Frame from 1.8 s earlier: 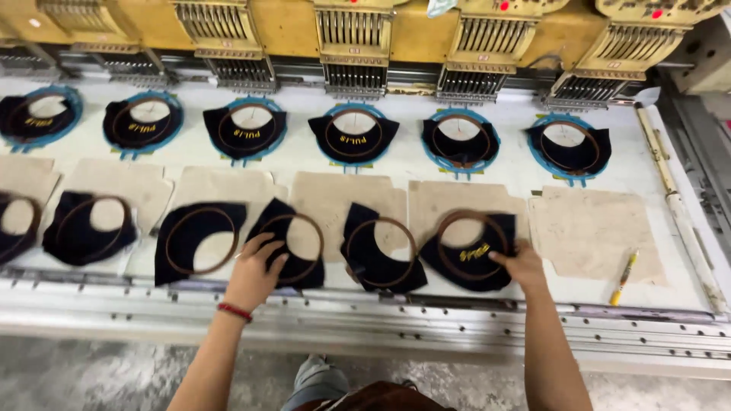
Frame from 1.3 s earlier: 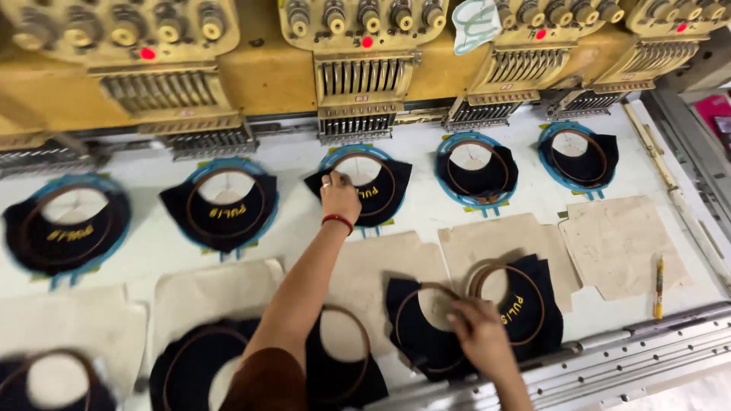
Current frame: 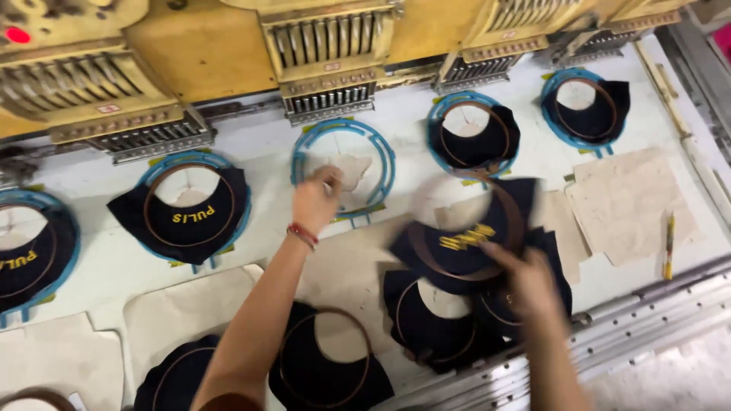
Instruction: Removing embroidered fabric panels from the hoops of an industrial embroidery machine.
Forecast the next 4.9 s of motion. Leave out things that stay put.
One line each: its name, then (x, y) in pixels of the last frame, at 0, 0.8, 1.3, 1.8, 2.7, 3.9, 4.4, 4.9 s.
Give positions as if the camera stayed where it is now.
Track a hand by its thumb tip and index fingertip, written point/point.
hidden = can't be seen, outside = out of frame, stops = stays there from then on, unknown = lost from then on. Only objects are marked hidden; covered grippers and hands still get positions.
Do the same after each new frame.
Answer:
navy PULIS panel with brown ring: (466, 234) (532, 284) stops
navy PULIS panel with brown ring: (183, 209) (183, 209) (183, 209) (183, 209) (194, 205) (413, 325) hidden hidden
plain navy panel with brown ring: (437, 320) (354, 165) (348, 168) (352, 165) (338, 184) stops
plain navy panel with brown ring: (328, 358) (328, 358) (328, 358) (328, 358) (328, 358) (332, 342) (291, 362) (245, 385)
left hand: (341, 184)/(342, 178) (320, 158)/(315, 149) (315, 144)/(317, 138) (321, 159)/(318, 147) (229, 257)/(225, 240) (283, 304)/(282, 277) (481, 382)/(499, 358) (200, 365)/(207, 343)
right hand: (482, 243)/(502, 245) (378, 200)/(384, 165) (352, 184)/(374, 160) (359, 190)/(365, 164) (303, 226)/(291, 215) (392, 319)/(384, 267) unknown

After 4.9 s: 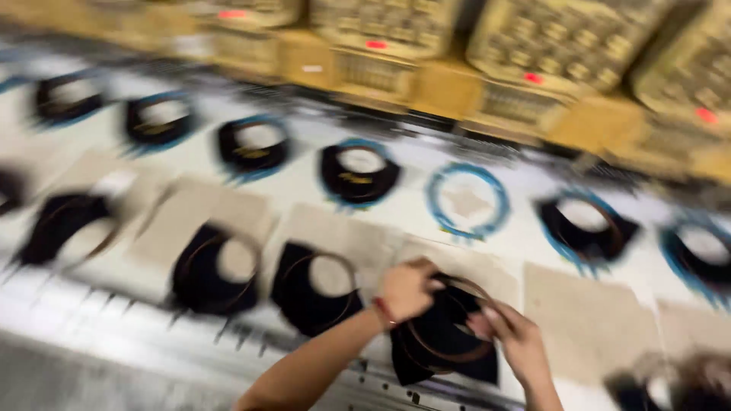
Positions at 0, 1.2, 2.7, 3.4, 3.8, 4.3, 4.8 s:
navy PULIS panel with brown ring: (358, 174) (358, 174) (331, 203) (399, 320) (558, 319) stops
plain navy panel with brown ring: (453, 323) (439, 185) stops
plain navy panel with brown ring: (425, 356) (425, 356) (425, 356) (425, 356) (430, 315) (341, 233) (324, 172)
left hand: (438, 289)/(444, 276) (415, 195)/(409, 163) (340, 236)/(341, 220) (305, 213)/(315, 208) (450, 289)/(458, 267) (329, 214)/(324, 206) (302, 170)/(298, 159)
right hand: (492, 315)/(487, 307) (458, 194)/(484, 183) (344, 201)/(361, 202) (426, 310)/(439, 285) (563, 372)/(591, 366) (374, 254)/(401, 239) (349, 183)/(356, 163)

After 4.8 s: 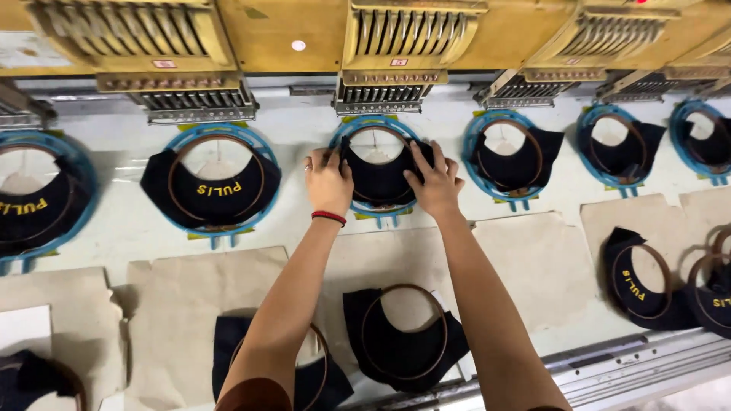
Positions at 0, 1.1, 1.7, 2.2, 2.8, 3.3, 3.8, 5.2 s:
navy PULIS panel with brown ring: (640, 280) (640, 280) (640, 280) (640, 280) (640, 280) (640, 280) (640, 280) (601, 268)
navy PULIS panel with brown ring: (214, 183) (217, 182) (202, 182) (207, 178) (240, 199) (269, 250) (392, 384) outside
left hand: (344, 164)/(338, 152) (193, 183)/(203, 176) (232, 227)/(221, 207) (246, 236)/(236, 224) (254, 238)/(258, 230) (233, 198)/(242, 186) (337, 337)/(349, 315) (638, 254)/(651, 246)
right hand: (408, 172)/(412, 145) (357, 283)/(349, 271) (292, 275)/(284, 268) (256, 231)/(267, 226) (270, 208)/(276, 210) (286, 265)/(289, 249) (431, 374)/(427, 341) outside

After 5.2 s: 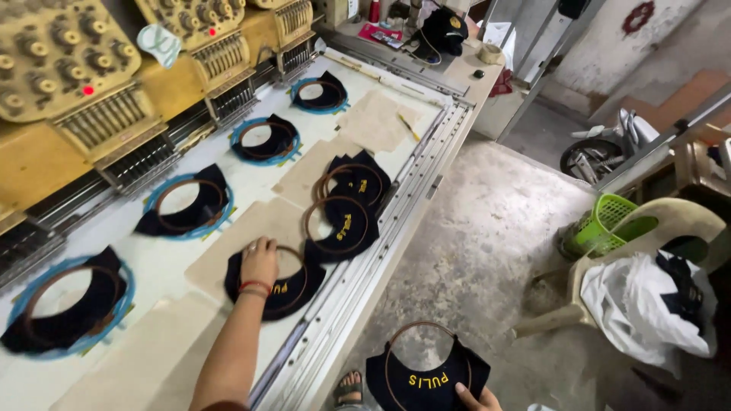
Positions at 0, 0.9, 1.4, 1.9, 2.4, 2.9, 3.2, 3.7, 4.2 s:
pair of navy PULIS panels with brown rings: (363, 176) (363, 176) (363, 176) (363, 176) (353, 185) (336, 204) (318, 231) (373, 225) (514, 230)
navy PULIS panel with brown ring: (356, 186) (356, 186) (356, 186) (356, 186) (355, 187) (336, 203) (318, 231) (373, 226) (515, 230)
navy PULIS panel with brown ring: (340, 228) (340, 228) (344, 215) (347, 204) (349, 199) (333, 211) (317, 239) (368, 236) (501, 236)
navy PULIS panel with brown ring: (274, 281) (336, 234) (370, 210) (353, 201) (356, 193) (335, 205) (318, 233) (371, 230) (510, 232)
navy PULIS panel with brown ring: (426, 371) (388, 256) (373, 220) (350, 207) (351, 201) (332, 209) (319, 240) (369, 239) (499, 239)
bunch of brown hoop rings: hidden hidden hidden hidden (336, 189) (311, 203) (293, 231) (354, 210) (521, 220)
left hand: (273, 253)/(275, 240) (304, 198)/(311, 215) (355, 186)/(344, 179) (364, 182)/(337, 192) (372, 165)/(340, 182) (345, 207)/(325, 200) (335, 236)/(313, 215) (381, 239)/(366, 241) (536, 268)/(515, 245)
right hand: (459, 382)/(458, 373) (415, 232)/(408, 229) (387, 202)/(387, 192) (365, 170)/(368, 176) (355, 160)/(359, 176) (339, 188)/(348, 160) (331, 230)/(331, 209) (390, 244)/(386, 230) (543, 251)/(526, 238)

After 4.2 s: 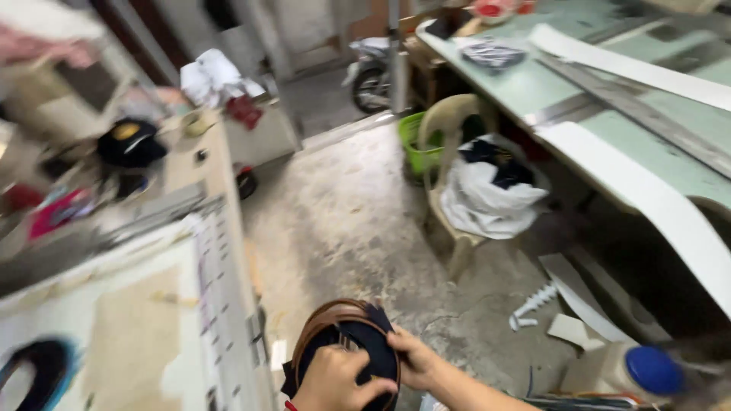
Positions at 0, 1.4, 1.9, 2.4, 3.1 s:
navy PULIS panel with brown ring: (347, 354) (493, 166) (488, 184) (480, 142) (475, 152)
white woven sack: (491, 192) (491, 192) (481, 191) (473, 151) (471, 160)
bunch of brown hoop rings: (340, 337) (523, 301) (516, 236) (540, 218) (527, 201)
left hand: (395, 386)/(359, 376) (497, 147)/(491, 150) (470, 155)/(455, 167) (434, 118)/(433, 121) (450, 134)/(455, 129)
right hand: (385, 346)/(364, 331) (544, 276)/(544, 279) (530, 189)/(531, 213) (519, 185)/(522, 188) (507, 178)/(509, 184)

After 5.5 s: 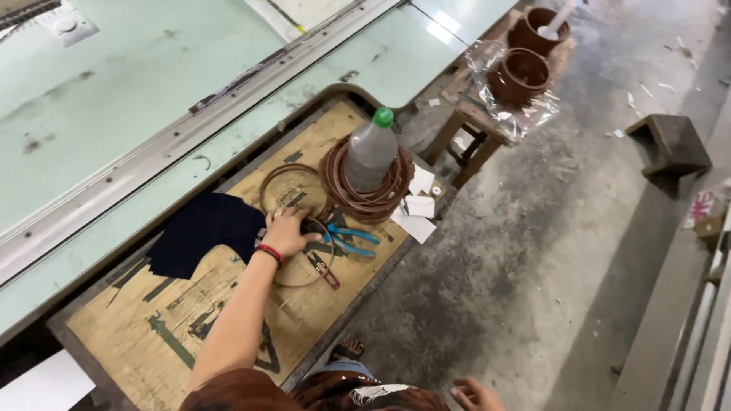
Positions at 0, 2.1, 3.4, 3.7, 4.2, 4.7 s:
left hand: (322, 234)/(310, 209) (641, 321)/(649, 318) outside outside outside outside
right hand: (452, 385)/(453, 385) outside outside outside outside outside

